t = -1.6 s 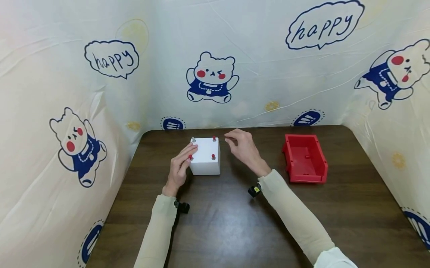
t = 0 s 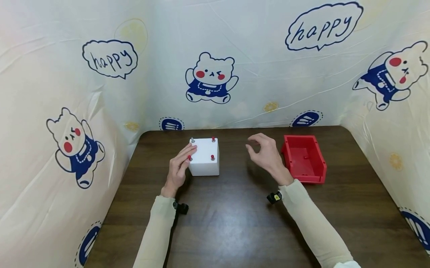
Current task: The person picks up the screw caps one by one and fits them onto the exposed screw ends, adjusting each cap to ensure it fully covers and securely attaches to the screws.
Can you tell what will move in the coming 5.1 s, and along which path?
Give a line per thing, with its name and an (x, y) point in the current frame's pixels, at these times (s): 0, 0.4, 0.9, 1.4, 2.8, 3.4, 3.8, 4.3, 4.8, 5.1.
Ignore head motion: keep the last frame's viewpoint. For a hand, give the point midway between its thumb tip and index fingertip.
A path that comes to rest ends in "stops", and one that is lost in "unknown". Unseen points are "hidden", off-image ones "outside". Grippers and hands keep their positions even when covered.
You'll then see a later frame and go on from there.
right hand: (241, 144) (247, 144) (254, 145) (258, 146) (282, 146) (291, 146) (292, 149) (291, 153) (292, 159) (293, 160)

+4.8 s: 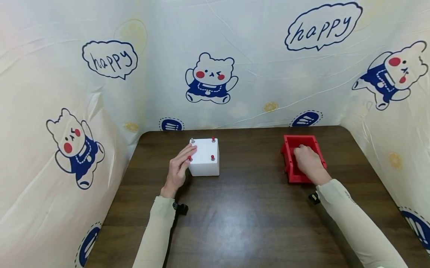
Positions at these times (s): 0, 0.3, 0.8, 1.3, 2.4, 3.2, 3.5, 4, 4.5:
right hand: (292, 159) (293, 160) (293, 161) (293, 159) (291, 153) (288, 153) (289, 153) (289, 150) (289, 147)

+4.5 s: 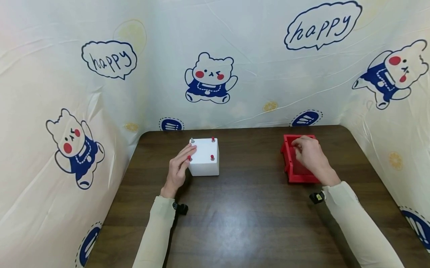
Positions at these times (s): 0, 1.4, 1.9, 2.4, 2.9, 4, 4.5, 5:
small red screw cap: hidden (282, 145) (276, 144) (272, 142) (268, 141) (259, 140) (254, 139) (249, 138)
right hand: (289, 147) (277, 143) (271, 143) (266, 141) (262, 140) (253, 139) (248, 138) (243, 137)

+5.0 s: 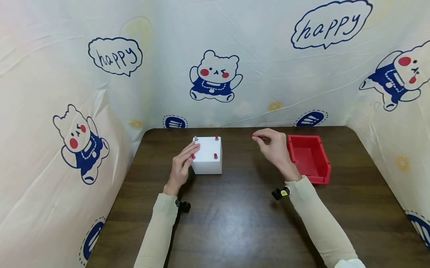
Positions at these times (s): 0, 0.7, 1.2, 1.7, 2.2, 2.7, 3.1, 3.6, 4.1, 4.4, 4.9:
small red screw cap: (253, 138) (245, 136) (241, 134) (236, 134) (231, 134) (226, 133) (221, 133) (218, 134) (216, 134) (214, 135) (211, 134)
right hand: (247, 136) (238, 134) (234, 133) (229, 133) (223, 134) (219, 132) (215, 132) (212, 132) (209, 133) (207, 133) (204, 133)

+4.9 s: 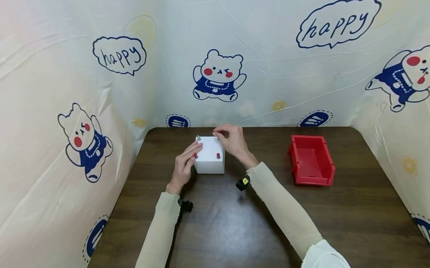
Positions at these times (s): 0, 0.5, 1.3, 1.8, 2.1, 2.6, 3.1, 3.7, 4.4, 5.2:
small red screw cap: (214, 134) (209, 133) (202, 133) (199, 133) (199, 134) stops
right hand: (207, 132) (202, 131) (195, 132) (193, 132) (191, 133) stops

